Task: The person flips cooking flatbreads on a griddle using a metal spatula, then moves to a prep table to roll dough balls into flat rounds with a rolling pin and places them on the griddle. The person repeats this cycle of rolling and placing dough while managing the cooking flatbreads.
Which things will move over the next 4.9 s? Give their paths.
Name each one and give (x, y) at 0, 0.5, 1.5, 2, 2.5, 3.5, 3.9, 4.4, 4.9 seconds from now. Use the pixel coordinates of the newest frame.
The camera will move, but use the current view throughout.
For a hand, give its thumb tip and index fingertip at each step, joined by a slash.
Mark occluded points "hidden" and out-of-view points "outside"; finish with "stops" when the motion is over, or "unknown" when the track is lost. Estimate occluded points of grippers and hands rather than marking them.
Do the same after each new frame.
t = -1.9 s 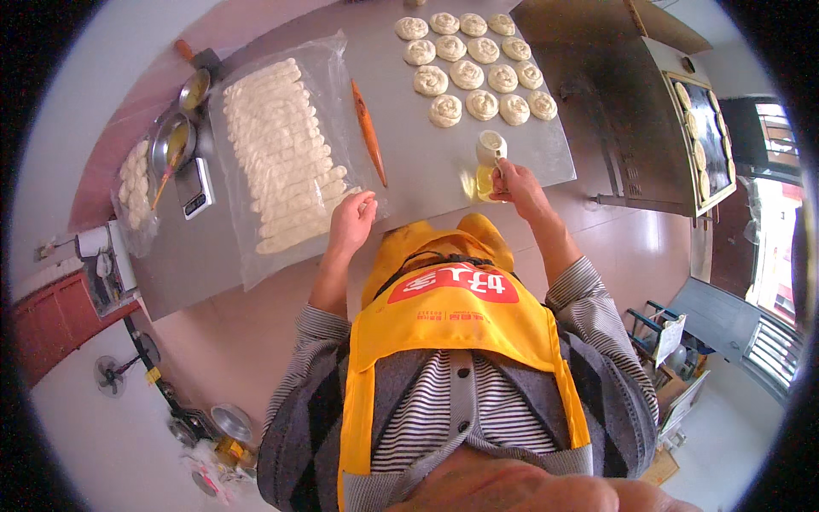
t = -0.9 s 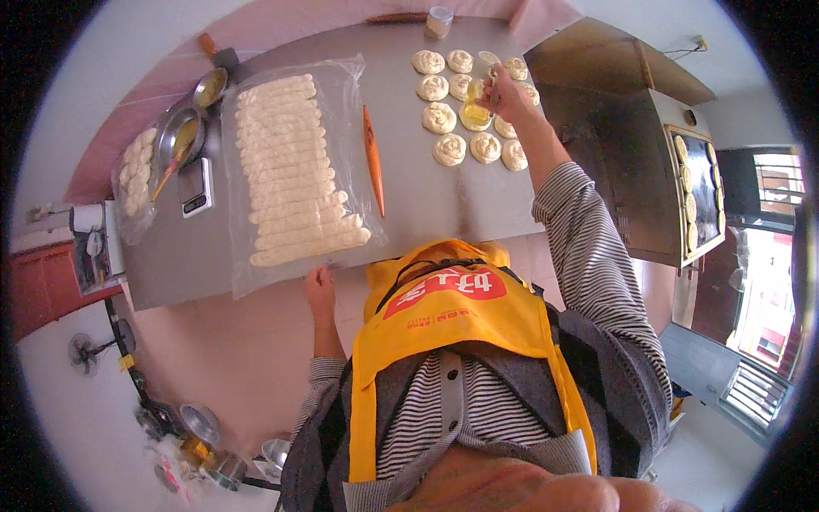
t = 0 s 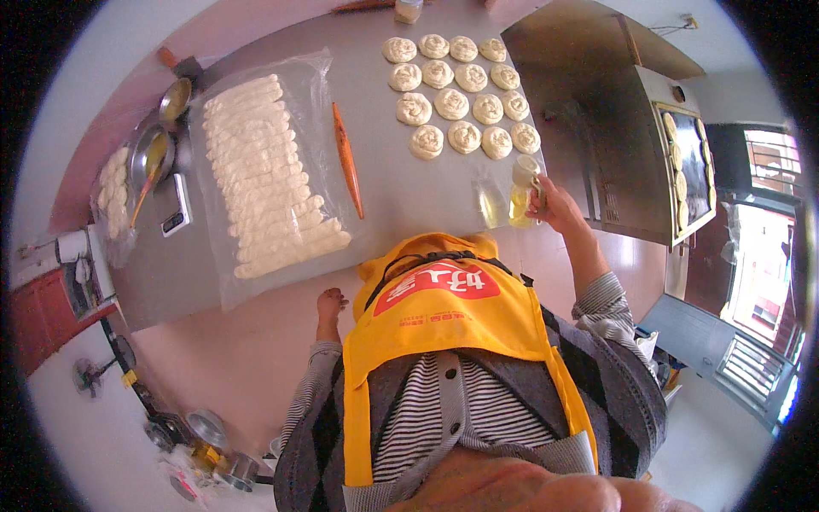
clear oil bottle with white lid: (523, 191) (545, 171) (558, 95) (571, 188) (570, 164) hidden hidden hidden hidden
tapered wooden rolling pin: (347, 160) (347, 160) (347, 160) (347, 160) (347, 160) (347, 160) (348, 153) (514, 174) (527, 200)
coiled dough round: (426, 142) (426, 142) (426, 142) (426, 142) (426, 142) (426, 142) (426, 142) (433, 144) (435, 166)
left hand: (338, 288)/(343, 291) (340, 281)/(345, 284) (351, 299)/(353, 303) (347, 293)/(350, 295) (346, 283)/(349, 286) (349, 319)/(351, 318) (341, 211)/(339, 205) (431, 145)/(416, 140) (438, 167)/(427, 147)
right hand: (539, 177)/(534, 193) (557, 163)/(549, 178) (572, 75)/(564, 86) (587, 175)/(580, 185) (587, 156)/(577, 167) (354, 23)/(361, 31) (351, 179)/(364, 163) (517, 212)/(521, 203) (524, 234)/(530, 226)

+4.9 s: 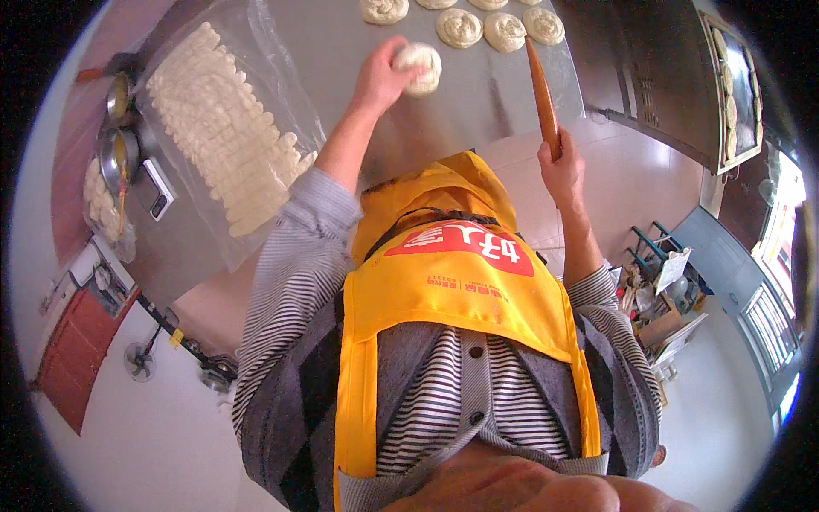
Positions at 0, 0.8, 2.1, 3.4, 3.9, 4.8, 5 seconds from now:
tapered wooden rolling pin: (545, 105) (540, 108) (473, 81) (390, 104) (388, 86) (492, 122) (509, 104)
coiled dough round: (417, 69) (329, 47) (403, 100) (392, 102) (392, 102) (406, 116) (417, 115)
left hand: (423, 68)/(405, 45) (335, 41)/(314, 34) (427, 98)/(410, 61) (380, 116)/(349, 93) (371, 78)/(340, 58) (419, 107)/(416, 98) (400, 112)/(393, 106)
right hand: (544, 142)/(552, 133) (544, 152)/(553, 135) (495, 118)/(503, 99) (424, 108)/(424, 81) (415, 75)/(412, 46) (539, 148)/(543, 136) (544, 142)/(550, 129)

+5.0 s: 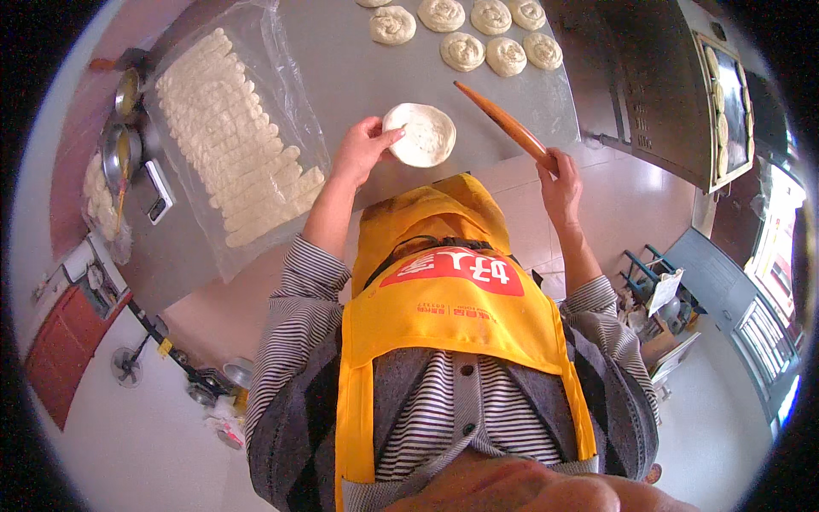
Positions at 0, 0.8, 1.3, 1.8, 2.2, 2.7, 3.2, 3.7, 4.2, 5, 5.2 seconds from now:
tapered wooden rolling pin: (509, 127) (418, 101) (425, 116) (423, 118) (426, 92) (425, 112) (426, 155) (448, 79) stops
coiled dough round: (420, 134) (420, 125) (420, 125) (420, 125) (420, 125) (420, 125) (420, 125) (421, 130) (437, 129) (558, 147) (626, 165)
left hand: (404, 131)/(396, 125) (392, 91)/(364, 69) (396, 110)/(370, 86) (400, 119)/(373, 92) (399, 74)/(366, 52) (400, 95)/(370, 69) (372, 150)/(350, 127) (396, 127)/(390, 122) (436, 135)/(429, 125) (566, 145)/(569, 133) (632, 170)/(630, 157)
right hand: (542, 165)/(547, 152) (447, 103)/(453, 84) (454, 124)/(461, 111) (458, 118)/(462, 95) (457, 107)/(459, 91) (457, 104)/(465, 81) (479, 172)/(476, 153) (477, 105)/(477, 101) (486, 106)/(487, 92) (577, 149)/(561, 136) (634, 171)/(624, 157)

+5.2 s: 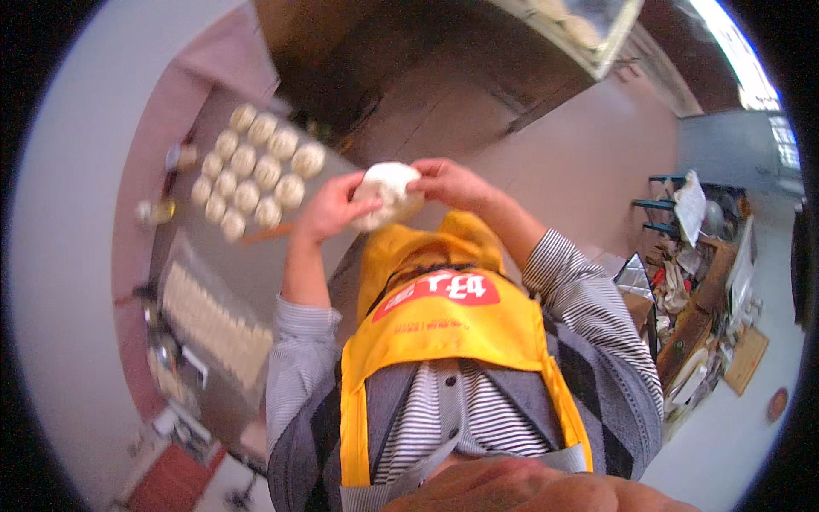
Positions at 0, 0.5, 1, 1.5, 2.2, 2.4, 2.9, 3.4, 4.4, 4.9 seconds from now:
tapered wooden rolling pin: (273, 233) (273, 233) (273, 233) (273, 233) (273, 233) (273, 233) (273, 233) (325, 236) (302, 201) (285, 223)
coiled dough round: (388, 195) (558, 61) outside outside outside outside outside outside outside hidden
coiled dough round: (267, 212) (267, 212) (267, 212) (267, 212) (267, 212) (267, 212) (281, 209) (279, 219) (299, 246) (301, 262)
left hand: (379, 201)/(383, 185) (550, 58)/(562, 55) outside outside (407, 154)/(398, 153) (354, 198)/(348, 196) (284, 208)/(275, 214) (283, 214)/(272, 217) (312, 239)/(295, 232) (312, 245)/(287, 233)
right hand: (408, 186)/(398, 183) (572, 82)/(566, 72) (622, 3)/outside outside (519, 95)/(509, 88) (473, 144)/(465, 138) (322, 227)/(315, 222) (375, 211)/(362, 206) (367, 188)/(354, 177) (346, 209)/(335, 198)

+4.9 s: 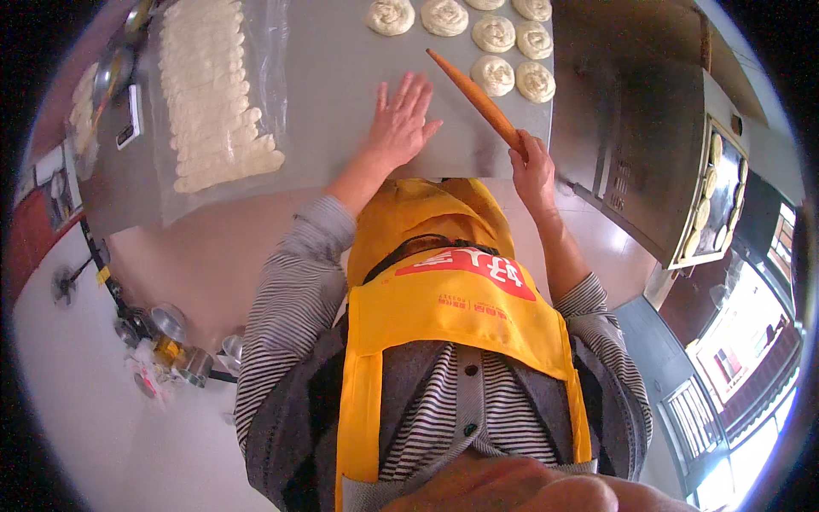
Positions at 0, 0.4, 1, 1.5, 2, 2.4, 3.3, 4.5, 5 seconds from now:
tapered wooden rolling pin: (481, 102) (427, 94) (401, 131) (399, 103) (417, 154) (458, 135) (395, 103) (394, 157) (416, 74)
coiled dough round: (406, 125) (402, 124) (402, 124) (402, 124) (403, 123) (393, 136) stops
left hand: (438, 126)/(427, 87) (405, 125)/(386, 91) (383, 135)/(360, 110) (378, 84)/(352, 62) (390, 109)/(369, 94) (366, 135)/(354, 129) (372, 91)/(349, 66) (371, 158)/(352, 125) (366, 124)/(352, 118)
right hand: (514, 152)/(518, 133) (473, 128)/(471, 113) (431, 141)/(436, 116) (420, 102)/(430, 68) (456, 165)/(452, 145) (505, 166)/(507, 149) (428, 109)/(431, 86) (424, 181)/(430, 155) (445, 106)/(454, 92)

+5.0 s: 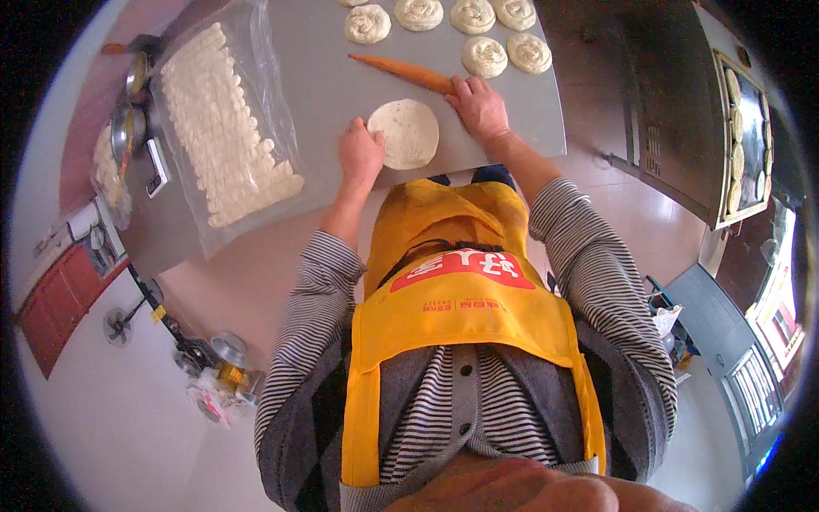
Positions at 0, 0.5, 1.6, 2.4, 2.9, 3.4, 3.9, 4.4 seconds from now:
tapered wooden rolling pin: (412, 74) (425, 78) hidden hidden hidden (433, 77) (433, 77) (443, 106)
coiled dough round: (403, 134) (423, 147) (748, 175) (751, 156) (761, 159) stops
left hand: (377, 132)/(363, 130) (416, 162)/(415, 151) (753, 174)/(752, 174) (748, 163)/(753, 159) (741, 88)/(740, 76) (632, 141)/(615, 119) (464, 58)/(438, 51) (503, 72)/(484, 58)
right hand: (449, 99)/(454, 83) (458, 125)/(458, 99) (745, 189)/(745, 184) (746, 186)/(751, 183) (757, 173)/(763, 171) (685, 157)/(684, 142) (509, 131)/(503, 118) (501, 136)/(497, 122)

